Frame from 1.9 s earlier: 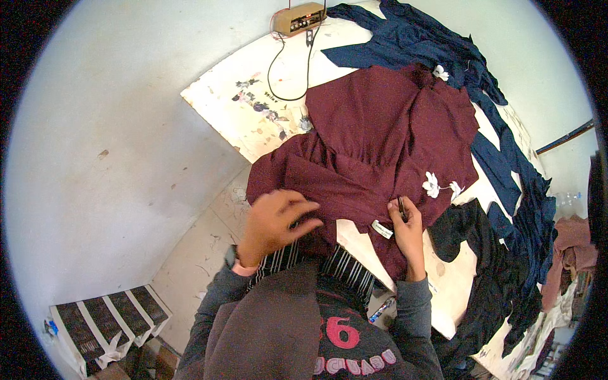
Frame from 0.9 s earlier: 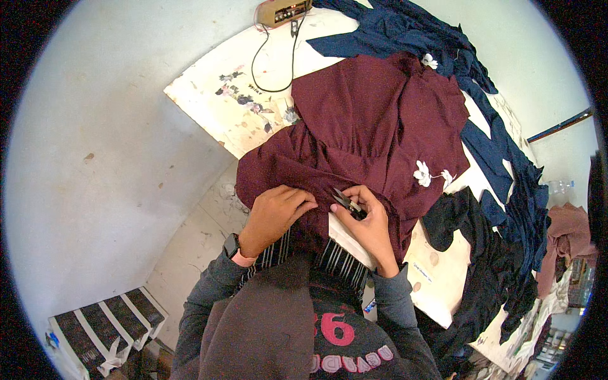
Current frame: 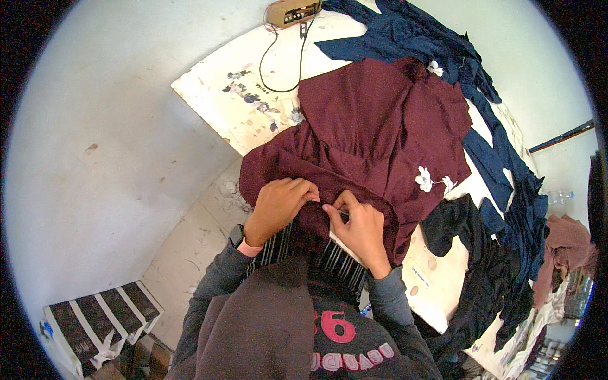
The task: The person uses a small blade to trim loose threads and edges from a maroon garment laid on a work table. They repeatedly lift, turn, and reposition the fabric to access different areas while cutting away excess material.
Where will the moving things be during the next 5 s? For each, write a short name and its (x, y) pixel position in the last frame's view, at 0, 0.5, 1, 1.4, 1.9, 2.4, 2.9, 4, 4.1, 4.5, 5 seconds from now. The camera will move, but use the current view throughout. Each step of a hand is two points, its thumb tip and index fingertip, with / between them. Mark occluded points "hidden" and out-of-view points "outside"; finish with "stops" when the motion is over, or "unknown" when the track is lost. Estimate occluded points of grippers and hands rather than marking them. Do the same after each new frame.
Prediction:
maroon garment: (363, 155) (363, 153) (367, 164) (369, 150) (371, 148) (367, 149) (366, 151) (380, 154) (380, 154) (385, 153) (377, 155)
small black thread snips: (343, 214) (371, 213) (405, 191) (427, 177) (362, 165) (359, 179) (340, 173) (467, 198) (453, 194) (443, 211) (423, 215)
left hand: (315, 197)/(311, 193) (242, 155)/(231, 148) (218, 174)/(221, 164) (256, 136)/(245, 120) (322, 183)/(305, 135) (296, 180)/(304, 169) (300, 165)/(300, 156) (225, 145)/(210, 113) (270, 144)/(262, 110) (330, 168)/(332, 152) (403, 223)/(395, 212)
right hand: (324, 206)/(338, 206) (349, 219)/(377, 201) (457, 239)/(466, 225) (416, 175)/(429, 169) (345, 158)/(350, 166) (340, 171)/(349, 179) (327, 172)/(341, 167) (450, 189)/(451, 194) (435, 186)/(437, 191) (425, 203)/(432, 202) (408, 204)/(412, 205)

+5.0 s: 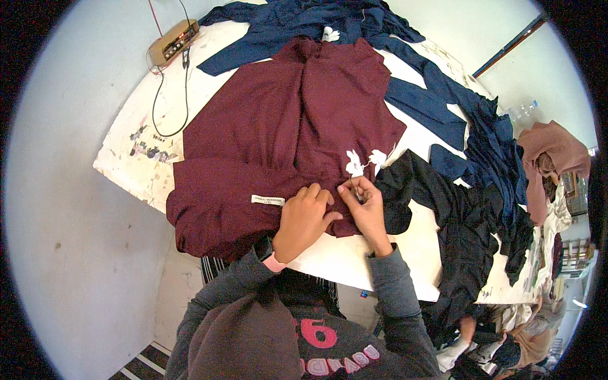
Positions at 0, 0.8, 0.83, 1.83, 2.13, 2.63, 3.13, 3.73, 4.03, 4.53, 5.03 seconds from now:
maroon garment: (290, 152) (275, 156) (273, 157) (281, 119) (280, 147) (281, 155) (276, 167) (273, 164) (270, 164) (270, 164) (276, 162)
small black thread snips: (360, 194) (359, 198) (357, 199) (459, 184) (408, 221) (286, 252) (292, 268) (294, 263) (287, 264) (286, 266) (290, 258)
left hand: (339, 212)/(327, 204) (173, 202)/(161, 189) (171, 209)/(159, 197) (144, 164)/(151, 158) (184, 221)/(189, 207) (258, 228)/(261, 214) (258, 251)/(259, 240) (220, 257)/(222, 252) (240, 265)/(239, 252) (242, 261)/(234, 237) (237, 248)/(235, 229)
right hand: (340, 189)/(344, 189) (334, 198)/(347, 179) (331, 198)/(346, 176) (452, 177)/(453, 167) (398, 225)/(389, 208) (283, 259)/(277, 239) (286, 273)/(275, 257) (288, 269)/(277, 254) (278, 274)/(277, 255) (277, 275)/(277, 259) (283, 267)/(282, 251)

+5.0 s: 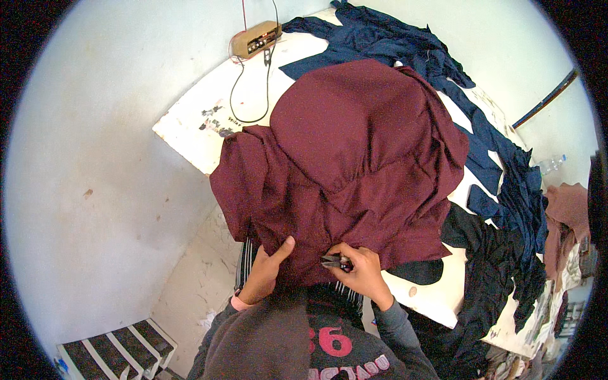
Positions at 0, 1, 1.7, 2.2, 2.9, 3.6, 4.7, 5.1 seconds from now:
maroon garment: (342, 171) (344, 176) (343, 177) (352, 168) (352, 148) (338, 158) (338, 161) (328, 160)
small black thread snips: (336, 261) (336, 230) (343, 248) (420, 217) (407, 247) (360, 117) (383, 199) (294, 152)
left hand: (293, 241)/(289, 225) (298, 243)/(298, 225) (298, 243)/(297, 224) (237, 134)/(271, 121) (221, 199)/(201, 172) (220, 221)/(195, 196) (253, 205)/(246, 185) (251, 229)/(242, 204)
right hand: (328, 268)/(331, 253) (328, 230)/(334, 223) (327, 255)/(336, 235) (388, 235)/(390, 217) (402, 251)/(394, 230) (349, 114)/(347, 104) (362, 201)/(361, 185) (266, 157)/(268, 161)

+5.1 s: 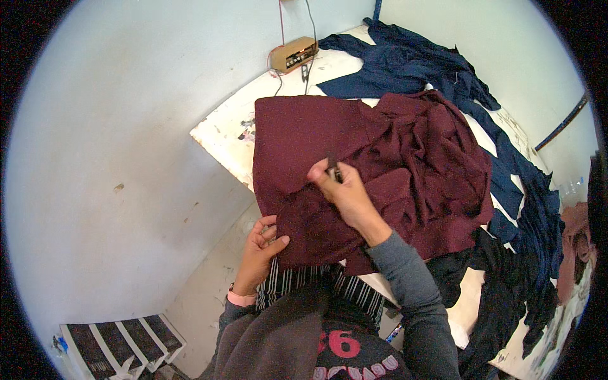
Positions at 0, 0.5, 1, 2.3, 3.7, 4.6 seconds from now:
maroon garment: (366, 180) (360, 178) (362, 179) (354, 175) stops
small black thread snips: (334, 170) (295, 188) (313, 182) (317, 222) (331, 221) (340, 218)
left hand: (286, 239)/(278, 214) (206, 242)/(204, 229) (305, 228)/(310, 223) (289, 234)/(282, 199) (297, 238)/(271, 195) (301, 240)/(274, 200)
right hand: (308, 173)/(308, 176) (277, 196)/(282, 189) (297, 190)/(301, 180) (307, 222)/(319, 217) (318, 225)/(328, 209) (330, 220)/(338, 214)

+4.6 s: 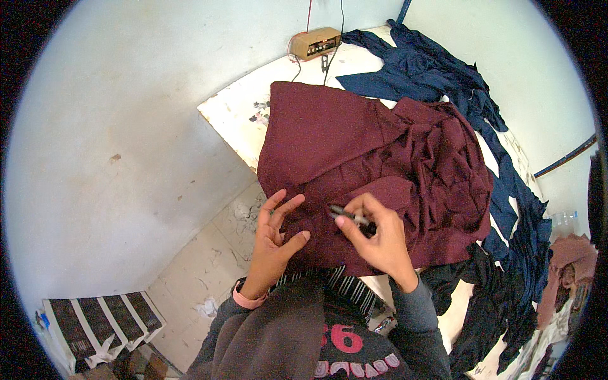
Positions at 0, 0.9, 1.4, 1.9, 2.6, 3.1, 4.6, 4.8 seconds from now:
small black thread snips: (352, 218) (336, 226) (339, 230) (340, 236) (367, 241) (387, 239) (400, 209) (375, 224)
left hand: (309, 235)/(285, 189) (316, 235)/(289, 194) (309, 238)/(283, 218) (303, 263)/(312, 258) (294, 240)/(288, 226) (303, 236)/(315, 231) (308, 220)/(292, 195) (323, 234)/(297, 199)
right hand: (342, 218)/(351, 213) (329, 227)/(338, 222) (326, 233)/(337, 225) (320, 241)/(329, 235) (349, 246)/(353, 233) (370, 249)/(386, 225) (399, 211)/(392, 195) (350, 224)/(346, 197)

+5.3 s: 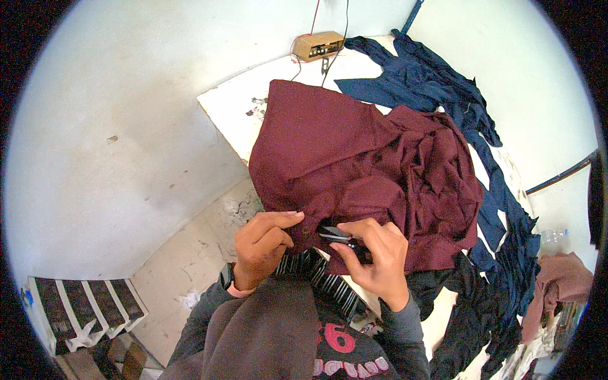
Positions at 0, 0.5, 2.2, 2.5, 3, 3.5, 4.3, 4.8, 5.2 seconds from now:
small black thread snips: (341, 238) (343, 242) (338, 239) (371, 232) (356, 228) (353, 244) (358, 278) (341, 231) (340, 235)
left hand: (288, 237)/(285, 240) (294, 247)/(288, 246) (311, 239)/(321, 230) (315, 241)/(323, 239) (317, 247)/(319, 247) (296, 253)/(315, 237) (321, 239)/(320, 225) (327, 240)/(324, 232) (320, 241)/(322, 225)
right hand: (336, 243)/(341, 228) (332, 243)/(339, 231) (322, 239)/(332, 230) (343, 233)/(345, 220) (336, 228)/(340, 220) (339, 248)/(346, 241) (338, 273)/(336, 263) (341, 238)/(345, 224) (336, 240)/(341, 224)

